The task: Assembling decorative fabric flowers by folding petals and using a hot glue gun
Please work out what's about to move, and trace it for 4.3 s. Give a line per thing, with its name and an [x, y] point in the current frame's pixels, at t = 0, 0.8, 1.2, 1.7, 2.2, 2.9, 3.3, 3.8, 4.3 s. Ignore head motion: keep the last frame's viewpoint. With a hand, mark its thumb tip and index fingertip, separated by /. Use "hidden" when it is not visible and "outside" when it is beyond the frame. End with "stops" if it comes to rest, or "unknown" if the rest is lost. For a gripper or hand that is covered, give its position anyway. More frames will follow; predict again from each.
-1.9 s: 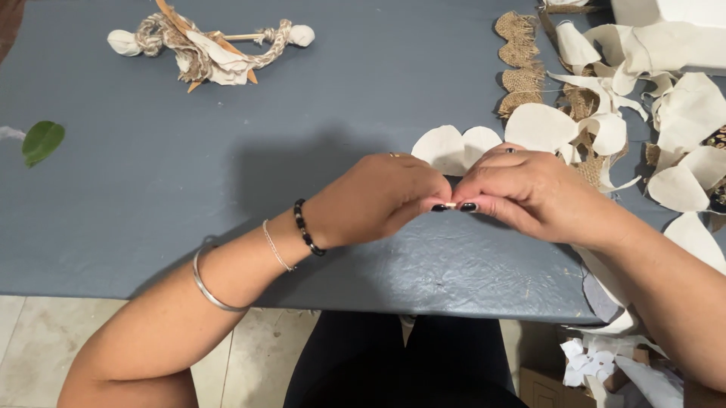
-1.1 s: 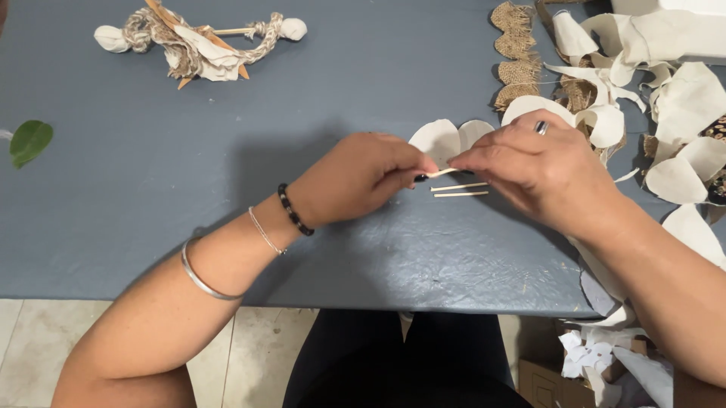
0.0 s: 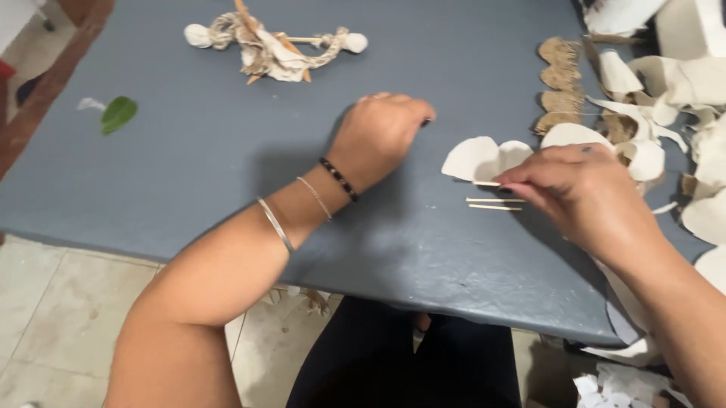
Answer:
cream scalloped petal strip: [709, 244] [709, 244] [709, 244] outside outside [709, 274] outside outside outside
short wooden stick: [490, 184] [497, 200] [497, 200] [500, 185] hidden hidden hidden hidden hidden
short wooden stick: [495, 201] [495, 201] [495, 201] [495, 186] hidden hidden hidden hidden hidden
short wooden stick: [495, 207] [495, 207] [495, 207] [498, 189] hidden hidden hidden hidden hidden
left hand: [418, 121]/[430, 120] [473, 191]/[482, 179] [465, 210]/[491, 209] [462, 189]/[487, 184] outside [669, 281]/[702, 246] outside outside outside
right hand: [504, 189]/[500, 181] [509, 184]/[503, 184] outside outside outside outside outside outside outside

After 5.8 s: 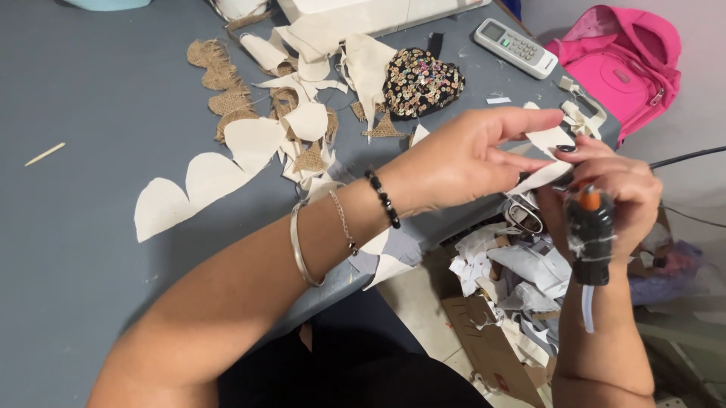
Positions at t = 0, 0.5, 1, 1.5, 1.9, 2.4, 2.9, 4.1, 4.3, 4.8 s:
cream scalloped petal strip: [547, 153] [470, 173] [467, 186] [464, 195] [463, 197] [464, 198] [468, 201] [466, 199] [467, 197] [468, 187]
black hot glue gun: [590, 236] [570, 235] [511, 263] [492, 260] [496, 259] [496, 257] [502, 251] [530, 247] [507, 249] [489, 264]
left hand: [509, 168]/[559, 117] [442, 188]/[495, 154] [430, 207]/[496, 170] [429, 216]/[494, 176] [429, 217]/[494, 176] [428, 217]/[496, 177] [430, 217]/[498, 180] [426, 214]/[495, 179] [426, 214]/[495, 177] [430, 216]/[494, 162]
right hand: [534, 195]/[580, 202] [537, 243]/[563, 210] [503, 277]/[534, 249] [491, 274]/[522, 247] [496, 273]/[529, 246] [497, 270]/[533, 241] [501, 264]/[536, 235] [522, 264]/[554, 231] [499, 265]/[530, 236] [499, 257]/[521, 249]

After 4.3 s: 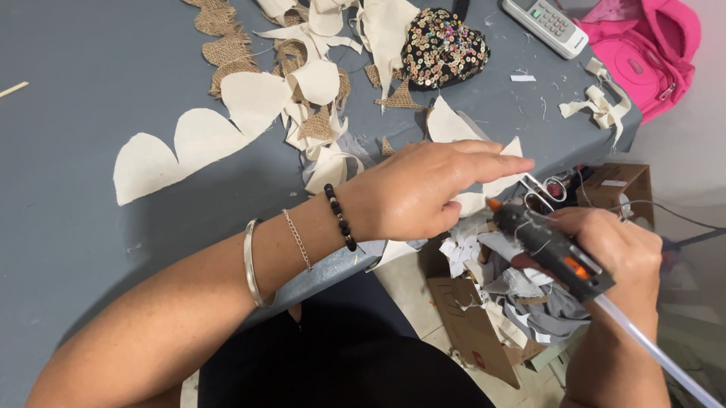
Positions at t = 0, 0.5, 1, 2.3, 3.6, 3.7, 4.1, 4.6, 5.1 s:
cream scalloped petal strip: [495, 184] [497, 173] [497, 174] [104, 311] [68, 292] [67, 290] [69, 297] [65, 301] [76, 297]
black hot glue gun: [552, 249] [527, 264] [535, 260] hidden hidden hidden hidden hidden hidden
short wooden stick: hidden hidden hidden [339, 126] [178, 346] [174, 344] [174, 341] [174, 341] [167, 345]
left hand: [445, 199]/[531, 164] [450, 201]/[531, 148] [447, 199]/[532, 148] [61, 400]/[143, 321] [54, 371]/[74, 301] [53, 370]/[78, 301] [56, 373]/[70, 285] [57, 374]/[62, 291] [71, 373]/[76, 286]
right hand: [515, 258]/[552, 230] [516, 250]/[540, 243] [527, 243]/[544, 242] [353, 120]/[334, 109] [188, 344]/[199, 336] [184, 343]/[192, 334] [190, 337]/[193, 331] [187, 337]/[193, 331] [178, 343]/[181, 335]

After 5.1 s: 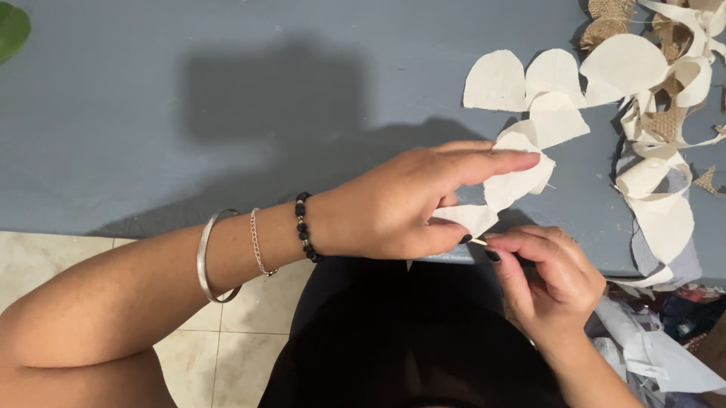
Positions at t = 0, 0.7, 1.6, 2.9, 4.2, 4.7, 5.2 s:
cream scalloped petal strip: [520, 172] [518, 172] [480, 201] [507, 133] [480, 137] [483, 138] [474, 135]
short wooden stick: [479, 241] [455, 243] hidden [444, 94] hidden hidden hidden
left hand: [451, 225]/[534, 164] [422, 226]/[523, 181] [376, 172]/[448, 178] [450, 97]/[454, 75] [439, 106]/[444, 100] [441, 103]/[446, 109] [429, 103]/[434, 95]
right hand: [495, 247]/[496, 241] [515, 239]/[525, 224] [437, 193]/[429, 178] [493, 93]/[484, 87] [478, 82]/[458, 94] [479, 86]/[455, 88] [464, 108]/[455, 110]

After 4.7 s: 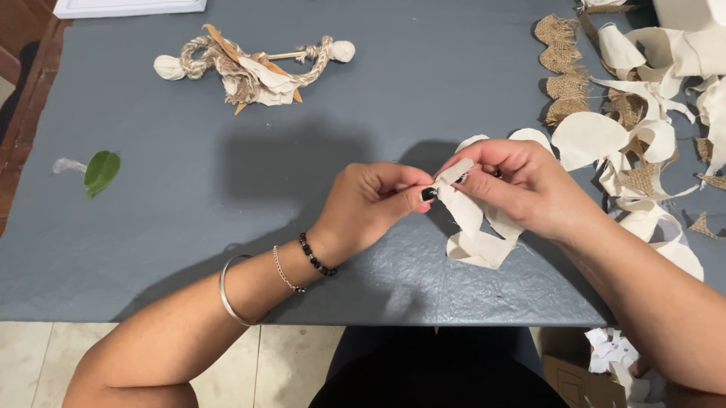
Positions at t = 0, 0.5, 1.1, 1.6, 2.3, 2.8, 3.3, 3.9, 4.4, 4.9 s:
cream scalloped petal strip: [470, 215] [464, 212] [465, 219] [461, 213] [462, 209] [467, 197] [464, 203] [460, 186] stops
left hand: [431, 191]/[436, 194] [422, 191]/[425, 183] [423, 199]/[430, 191] [424, 200]/[426, 184] [421, 195]/[425, 184] [420, 194]/[426, 184] [421, 196]/[427, 182] [417, 191]/[421, 181] [419, 192]/[420, 181] [421, 199]/[423, 188]
right hand: [458, 177]/[440, 178] [450, 193]/[444, 193] [450, 194]/[452, 198] [448, 187]/[445, 192] [447, 197]/[444, 186] [453, 184]/[450, 181] [445, 175]/[437, 191] [443, 192]/[447, 194] [447, 182]/[447, 197] [453, 182]/[445, 203]

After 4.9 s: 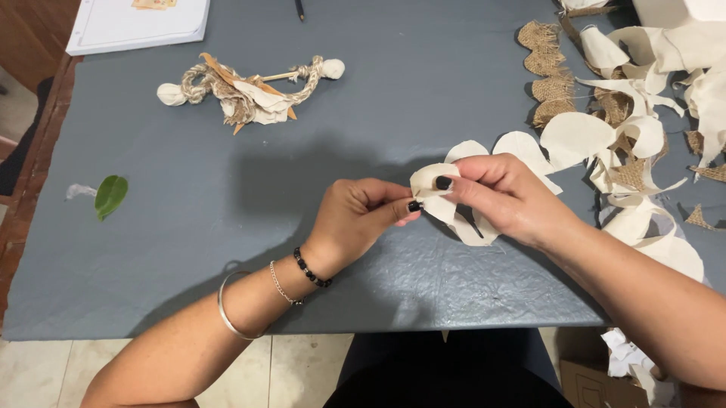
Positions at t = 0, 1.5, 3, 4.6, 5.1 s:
cream scalloped petal strip: [445, 195] [440, 177] [443, 201] outside [626, 111]
cream three-petal strip: [521, 146] [521, 146] [521, 146] [521, 146] [507, 112]
cream and grey petal strip: [669, 254] [669, 254] [669, 254] [669, 254] [584, 179]
pile of cream and burlap scraps: [635, 136] [635, 136] [635, 136] [635, 136] [597, 65]
left hand: [413, 206]/[415, 195] [413, 198]/[413, 190] [425, 218]/[423, 216] outside/[725, 329] [579, 84]/[579, 86]
right hand: [439, 188]/[433, 209] [439, 193]/[451, 194] [469, 205]/[430, 198] outside [691, 128]/[667, 129]

